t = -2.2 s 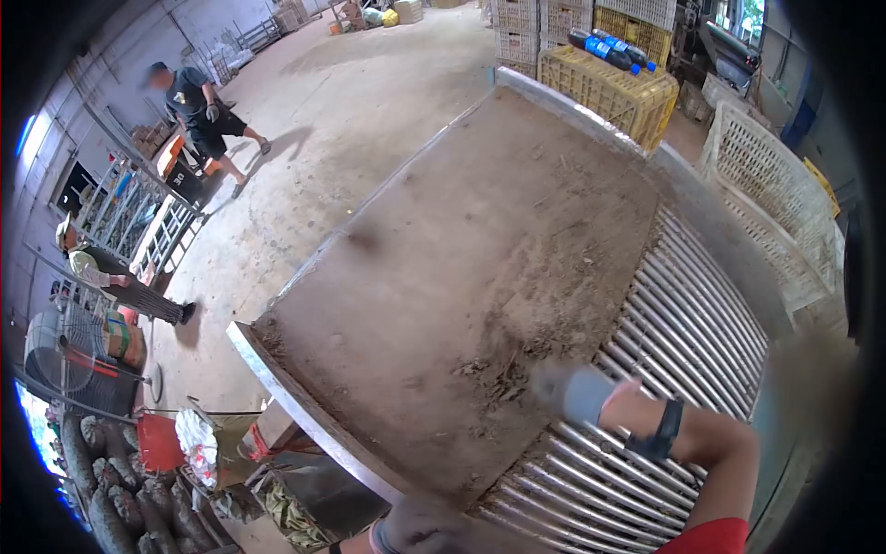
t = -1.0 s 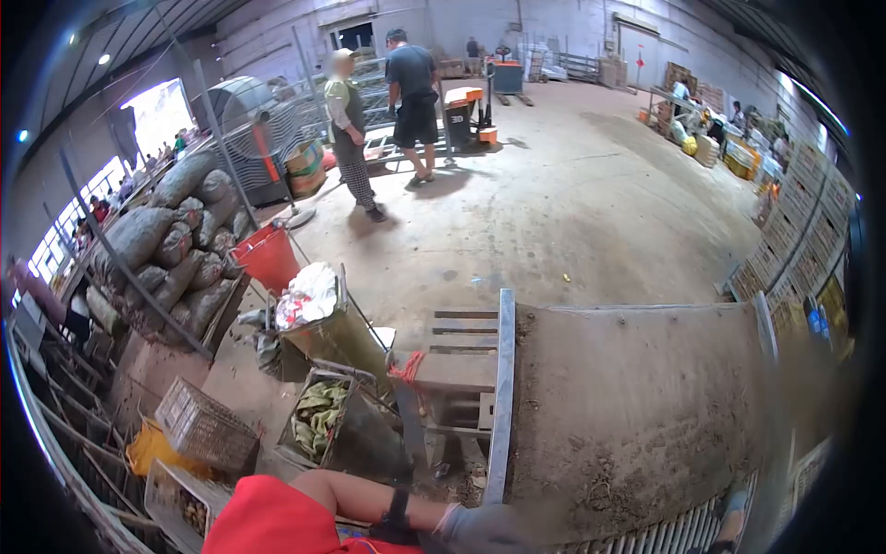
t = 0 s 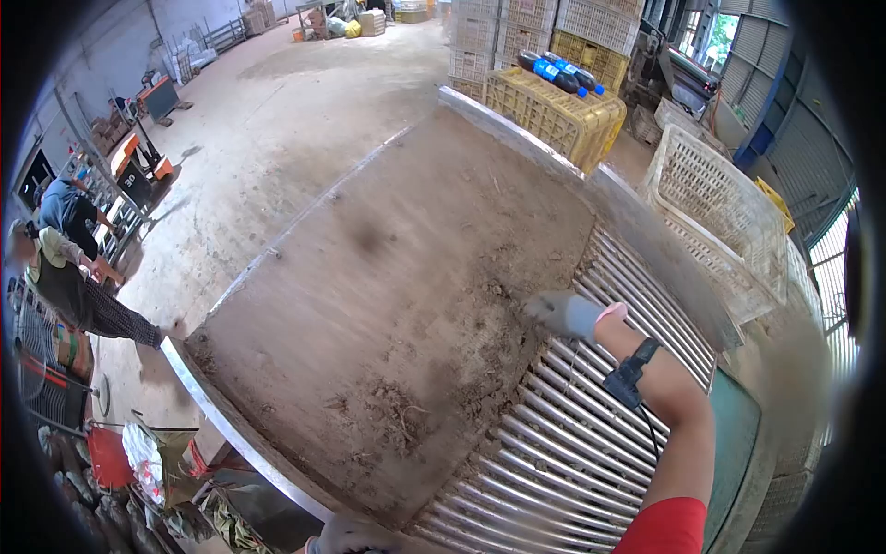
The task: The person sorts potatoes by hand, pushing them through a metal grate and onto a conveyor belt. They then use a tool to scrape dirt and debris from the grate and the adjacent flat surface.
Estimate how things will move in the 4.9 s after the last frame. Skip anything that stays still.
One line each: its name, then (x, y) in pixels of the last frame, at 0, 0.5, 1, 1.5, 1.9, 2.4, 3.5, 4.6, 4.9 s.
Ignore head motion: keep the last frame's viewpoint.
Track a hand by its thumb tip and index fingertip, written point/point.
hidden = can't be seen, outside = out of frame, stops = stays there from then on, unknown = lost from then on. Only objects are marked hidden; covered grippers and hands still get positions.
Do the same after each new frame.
dirt-caked scraping knife: (512, 302) (468, 288) (466, 239) (487, 345) (499, 412) (632, 469) (635, 518) (431, 418) (425, 433)
left hand: (383, 552)/(390, 548) (383, 551)/(391, 550) (383, 549)/(391, 548) (380, 547)/(392, 548) (383, 549)/(397, 537) (338, 462)/(344, 374) (458, 435)/(462, 387) (365, 541)/(319, 489) (353, 543)/(305, 487)
right hand: (535, 306)/(538, 294) (492, 295)/(490, 285) (490, 250)/(493, 240) (482, 362)/(487, 349) (520, 398)/(518, 389) (625, 500)/(618, 502) (635, 546)/(637, 534) (444, 464)/(439, 435) (434, 469)/(430, 440)

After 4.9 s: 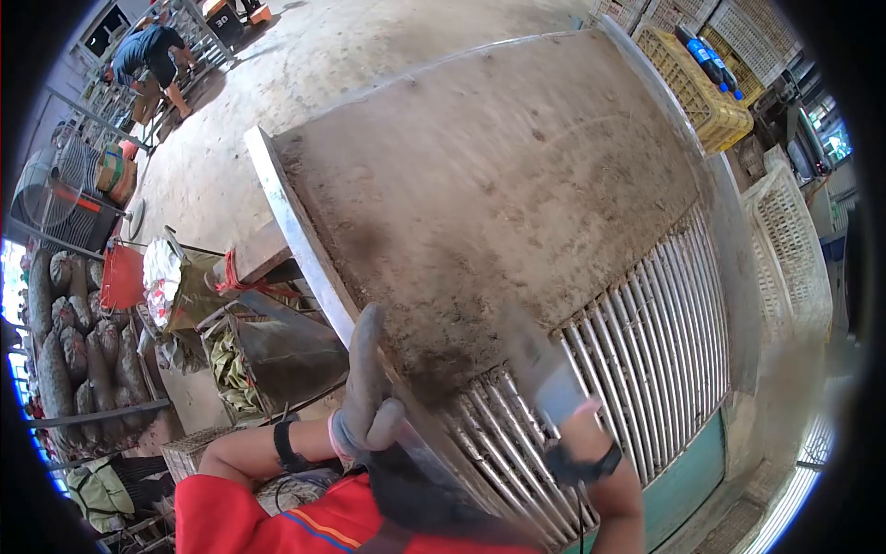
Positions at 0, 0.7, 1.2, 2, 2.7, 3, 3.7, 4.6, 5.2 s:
dirt-caked scraping knife: (507, 305) (483, 300) (474, 300) (481, 356) (431, 331) hidden hidden hidden (478, 305)
left hand: (394, 402)/(371, 317) (388, 406)/(378, 313) (372, 411)/(358, 314) (361, 416)/(363, 313) (361, 409)/(327, 329) (404, 394)/(355, 331) (348, 447)/(320, 352) (418, 414)/(403, 324) (409, 409)/(365, 320)
right hand: (502, 345)/(506, 315) (499, 351)/(496, 313) (506, 336)/(489, 299) (518, 397)/(499, 368) (473, 368)/(444, 335) (449, 365)/(431, 321) (337, 333)/(329, 301) (435, 374)/(430, 340) (492, 371)/(494, 333)

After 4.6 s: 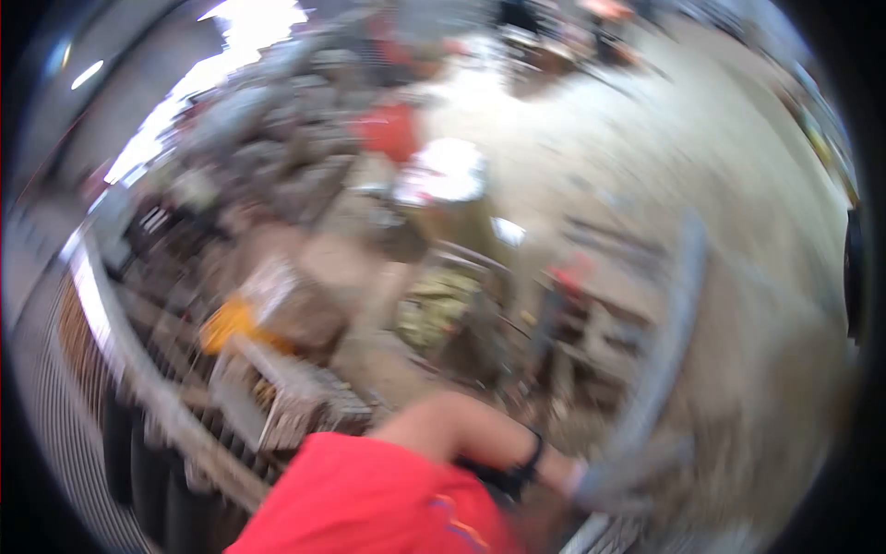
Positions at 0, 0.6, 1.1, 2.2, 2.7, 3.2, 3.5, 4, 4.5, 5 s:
dirt-caked scraping knife: hidden (682, 469) (621, 481) (622, 509) (624, 511) (589, 509) (697, 503) (694, 478) (650, 543) outside
left hand: (644, 511)/(682, 452) (642, 504)/(684, 436) (632, 501)/(673, 443) (624, 505)/(672, 444) (630, 509)/(677, 448) (628, 498)/(666, 445) (629, 496)/(668, 452) (633, 496)/(677, 452) (638, 491)/(697, 446) (573, 543)/(607, 546)
right hand: (631, 487)/(646, 463) (649, 513)/(670, 492) (611, 523)/(635, 501) (622, 537)/(603, 543) (634, 533)/(623, 551) (598, 532)/(581, 543) (682, 529)/(662, 545) (701, 488)/(697, 490) outside outside

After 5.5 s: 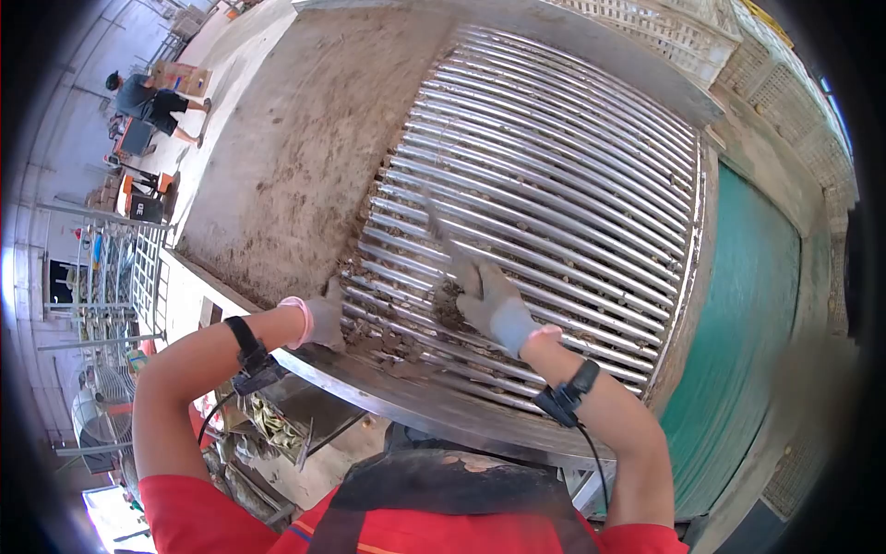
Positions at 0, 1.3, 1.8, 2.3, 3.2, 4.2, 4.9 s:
dirt-caked scraping knife: (443, 235) (497, 301) (443, 295) (336, 312) (715, 416) (533, 359) (508, 349)
clump of soil and roots: (448, 305) (443, 349) (426, 343) hidden hidden hidden hidden
thin twig: hidden hidden hidden (304, 454) hidden (315, 465) (283, 460)
left hand: (337, 350)/(328, 279) (434, 382)/(423, 313) (444, 371)/(423, 326) (292, 463)/(257, 422) (424, 330)/(433, 329) (364, 472)/(356, 456) (316, 444)/(314, 431)
right hand: (458, 301)/(465, 260) (487, 368)/(483, 339) (427, 357)/(419, 333) (346, 384)/(339, 347) (681, 448)/(682, 432) (573, 379)/(552, 358) (547, 400)/(548, 389)

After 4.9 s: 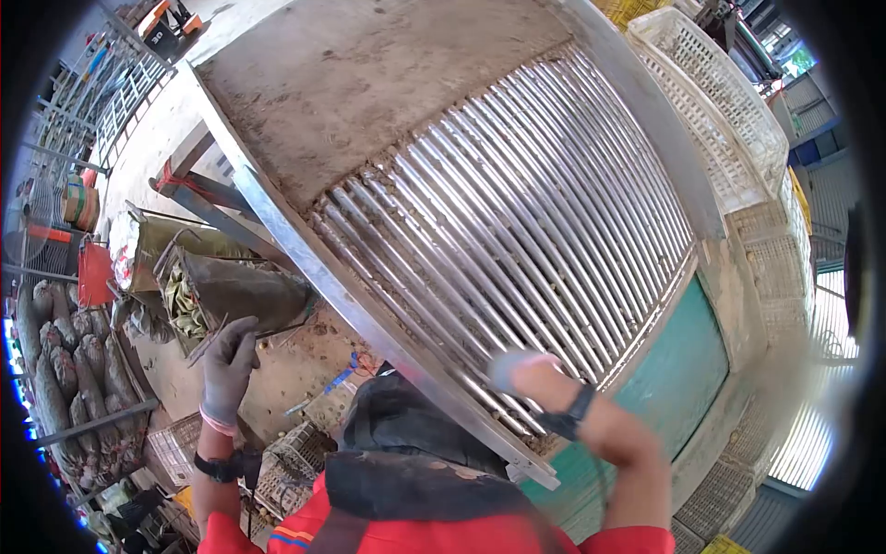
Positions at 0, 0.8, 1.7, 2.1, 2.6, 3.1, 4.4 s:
dirt-caked scraping knife: (498, 319) (482, 292) (469, 310) (436, 239) (502, 260) (646, 240) (633, 179)
left hand: (252, 338)/(254, 323) (245, 305)/(248, 288) (311, 241)/(298, 188) (310, 243)/(302, 185) (320, 247)/(314, 188) (321, 243)/(319, 185) (296, 236)/(294, 196)
right hand: (499, 385)/(499, 377) (515, 323)/(519, 322) (500, 320)/(509, 311) (467, 254)/(480, 250) (528, 292)/(526, 284) (661, 264)/(655, 272) (649, 219)/(642, 196)

